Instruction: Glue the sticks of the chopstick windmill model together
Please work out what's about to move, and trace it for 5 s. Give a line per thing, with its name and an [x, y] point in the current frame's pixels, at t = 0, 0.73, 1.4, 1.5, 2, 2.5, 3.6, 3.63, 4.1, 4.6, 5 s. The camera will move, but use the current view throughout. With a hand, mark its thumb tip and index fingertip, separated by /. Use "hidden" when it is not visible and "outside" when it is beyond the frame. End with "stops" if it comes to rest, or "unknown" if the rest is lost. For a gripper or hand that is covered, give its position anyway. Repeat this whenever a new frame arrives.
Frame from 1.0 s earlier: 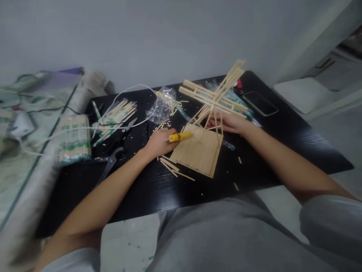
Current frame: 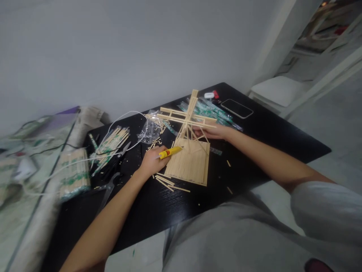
yellow hot glue gun: [168, 153] [170, 151] [176, 147] stops
left hand: [168, 155]/[165, 157] [170, 154]/[166, 155] [172, 154]/[170, 152] [173, 154]/[170, 152] [171, 155]/[170, 154] [170, 155]/[170, 153] stops
right hand: [189, 128]/[191, 129] [191, 128]/[192, 127] [195, 127]/[196, 127] [196, 127]/[196, 127] [193, 128]/[194, 127] [196, 127]/[193, 127] [197, 127]/[197, 126] stops

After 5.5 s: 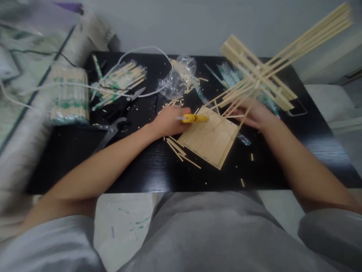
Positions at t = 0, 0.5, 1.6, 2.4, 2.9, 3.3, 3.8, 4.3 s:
yellow hot glue gun: [193, 118] [186, 120] [185, 118] [185, 119] [185, 117] [185, 118] [188, 119] [191, 118]
left hand: [186, 122]/[185, 120] [184, 122]/[181, 122] [181, 121]/[178, 122] [181, 120]/[178, 122] [182, 120]/[179, 122] [183, 121]/[179, 122] [186, 122]/[181, 121] [188, 121]/[184, 121]

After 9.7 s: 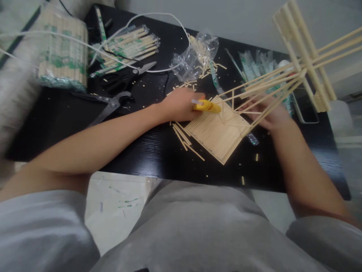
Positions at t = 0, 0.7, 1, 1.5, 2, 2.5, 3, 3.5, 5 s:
yellow hot glue gun: [206, 105] [206, 105] [206, 105] [203, 108] [194, 108] stops
left hand: [197, 111]/[197, 107] [197, 110]/[197, 107] [197, 110]/[198, 107] [195, 111]/[193, 109] [191, 110]/[188, 110] [189, 109]/[187, 109] stops
right hand: [241, 97]/[246, 95] [241, 97]/[246, 95] [241, 97]/[247, 96] [241, 97]/[247, 99] [240, 96]/[240, 99] [247, 91]/[243, 99] stops

